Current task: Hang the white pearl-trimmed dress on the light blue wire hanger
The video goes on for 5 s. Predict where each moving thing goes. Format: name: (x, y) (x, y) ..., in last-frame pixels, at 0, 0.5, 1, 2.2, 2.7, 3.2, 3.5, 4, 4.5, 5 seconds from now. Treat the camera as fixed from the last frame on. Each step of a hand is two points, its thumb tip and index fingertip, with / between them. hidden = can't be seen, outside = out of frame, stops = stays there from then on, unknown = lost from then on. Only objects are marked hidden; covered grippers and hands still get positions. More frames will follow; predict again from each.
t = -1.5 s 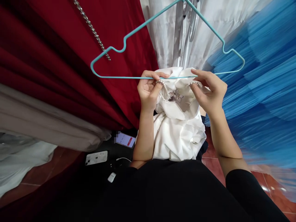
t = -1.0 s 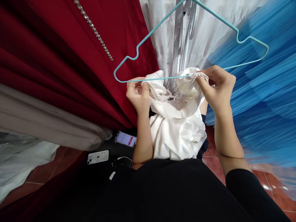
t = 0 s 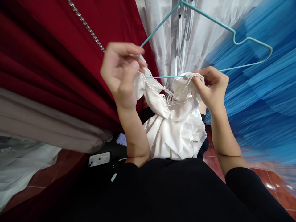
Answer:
light blue wire hanger: (179, 76) (178, 77) (176, 80) (172, 77) (172, 77) (175, 77) (172, 77) (173, 77) (177, 75) (176, 75)
left hand: (138, 62)/(144, 56) (154, 72)/(158, 75) (146, 71)/(151, 80) (151, 75)/(156, 78) (142, 64)/(125, 55) (112, 56)/(110, 57) (141, 89)/(140, 86) (157, 83)/(162, 74) (157, 87)/(161, 83) (150, 79)/(152, 83)
right hand: (194, 77)/(191, 76) (195, 80)/(192, 77) (249, 66)/(267, 62) (177, 85)/(174, 76) (178, 84)/(173, 79) (182, 84)/(177, 79) (180, 84)/(173, 78) (181, 84)/(175, 77) (233, 49)/(231, 39) (229, 72)/(228, 74)

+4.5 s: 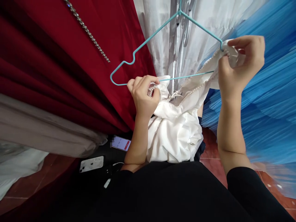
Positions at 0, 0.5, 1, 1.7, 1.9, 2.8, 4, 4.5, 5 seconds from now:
left hand: (155, 89)/(159, 86) (148, 81)/(150, 85) (149, 82)/(152, 86) (117, 88)/(110, 83) (107, 79)/(100, 72) (166, 80)/(172, 82) (146, 76)/(148, 82) stops
right hand: (227, 56)/(226, 47) (224, 77)/(223, 79) (189, 82)/(182, 76) (190, 78)/(187, 75) (190, 79)/(186, 76) (190, 78)/(185, 76) (224, 34)/(226, 28) (213, 71)/(216, 79) unknown

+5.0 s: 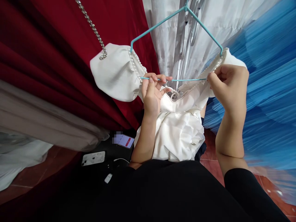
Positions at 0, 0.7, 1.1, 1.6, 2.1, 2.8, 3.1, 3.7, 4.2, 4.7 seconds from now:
light blue wire hanger: (178, 80) (176, 81) (176, 82) (178, 81) (176, 80) (182, 82) (182, 82) (186, 81) (180, 82) (181, 81)
left hand: (154, 75)/(155, 81) (167, 86)/(172, 84) (151, 77)/(140, 51) (110, 65)/(113, 63) (162, 82)/(160, 89) (151, 77)/(150, 75) (147, 74)/(146, 73) (156, 76)/(154, 75) (138, 96)/(136, 94) (103, 60)/(101, 51)

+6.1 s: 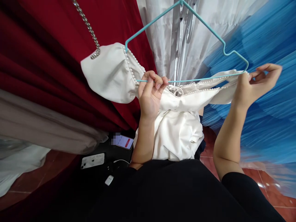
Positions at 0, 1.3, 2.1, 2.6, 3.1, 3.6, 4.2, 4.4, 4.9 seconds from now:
light blue wire hanger: (176, 81) (170, 80) (172, 78) (169, 79) (168, 79) (173, 77) (174, 78) (174, 77) (176, 79)
left hand: (153, 73)/(154, 79) (167, 87)/(172, 86) (103, 47)/(102, 47) (161, 87)/(160, 87) (162, 87)/(159, 84) (156, 80)/(158, 76) (152, 78)/(154, 75) (155, 78)/(157, 75) (162, 80)/(163, 78)
right hand: (242, 74)/(256, 75) (176, 83)/(171, 80) (179, 84)/(174, 81) (179, 84)/(171, 80) (180, 84)/(171, 81) (208, 65)/(212, 56) (243, 62)/(235, 58) (217, 93)/(213, 91) (191, 82)/(185, 79)

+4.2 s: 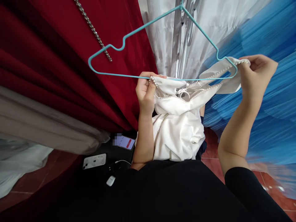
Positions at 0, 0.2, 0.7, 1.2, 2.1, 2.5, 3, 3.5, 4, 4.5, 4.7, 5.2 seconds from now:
light blue wire hanger: (176, 79) (176, 78) (178, 80) (180, 79) (182, 79) (180, 77) (177, 82) (177, 81) (171, 80) (171, 82) (172, 80) (170, 80)
left hand: (154, 80)/(156, 77) (157, 80)/(159, 77) (164, 82)/(165, 80) (132, 84)/(129, 82) (135, 63)/(137, 55) (158, 74)/(165, 72) (152, 78)/(152, 85) (151, 77)/(152, 84) (153, 77)/(155, 84) (152, 77)/(141, 62) (141, 71)/(137, 54) (125, 80)/(127, 77)
right hand: (242, 64)/(234, 60) (218, 94)/(213, 92) (192, 83)/(186, 80) (193, 80)/(190, 77) (191, 80)/(190, 79) (193, 81)/(191, 79) (251, 70)/(252, 70) (229, 50)/(234, 45) (177, 87)/(174, 83) (180, 87)/(173, 81) (180, 87)/(172, 81) (180, 87)/(170, 79)

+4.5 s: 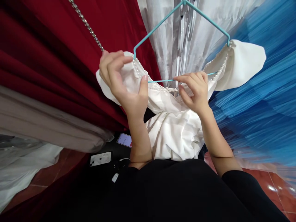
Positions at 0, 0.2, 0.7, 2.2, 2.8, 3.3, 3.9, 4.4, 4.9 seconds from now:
light blue wire hanger: (171, 80) (171, 78) (169, 79) (176, 77) (179, 77) (179, 78) (179, 77) (180, 78) (178, 80)
left hand: (150, 76)/(137, 61) (140, 70)/(135, 53) (125, 80)/(127, 77) (153, 79)/(156, 80) (154, 86)/(150, 82) (107, 76)/(101, 71) (146, 62)/(159, 72) (150, 71)/(160, 81) (143, 67)/(151, 84)
right hand: (180, 86)/(173, 80) (181, 85)/(172, 79) (181, 85)/(170, 78) (219, 83)/(213, 79) (197, 80)/(189, 74) (197, 79)/(190, 76) (195, 80)/(188, 78) (201, 84)/(197, 74) (261, 61)/(278, 48)

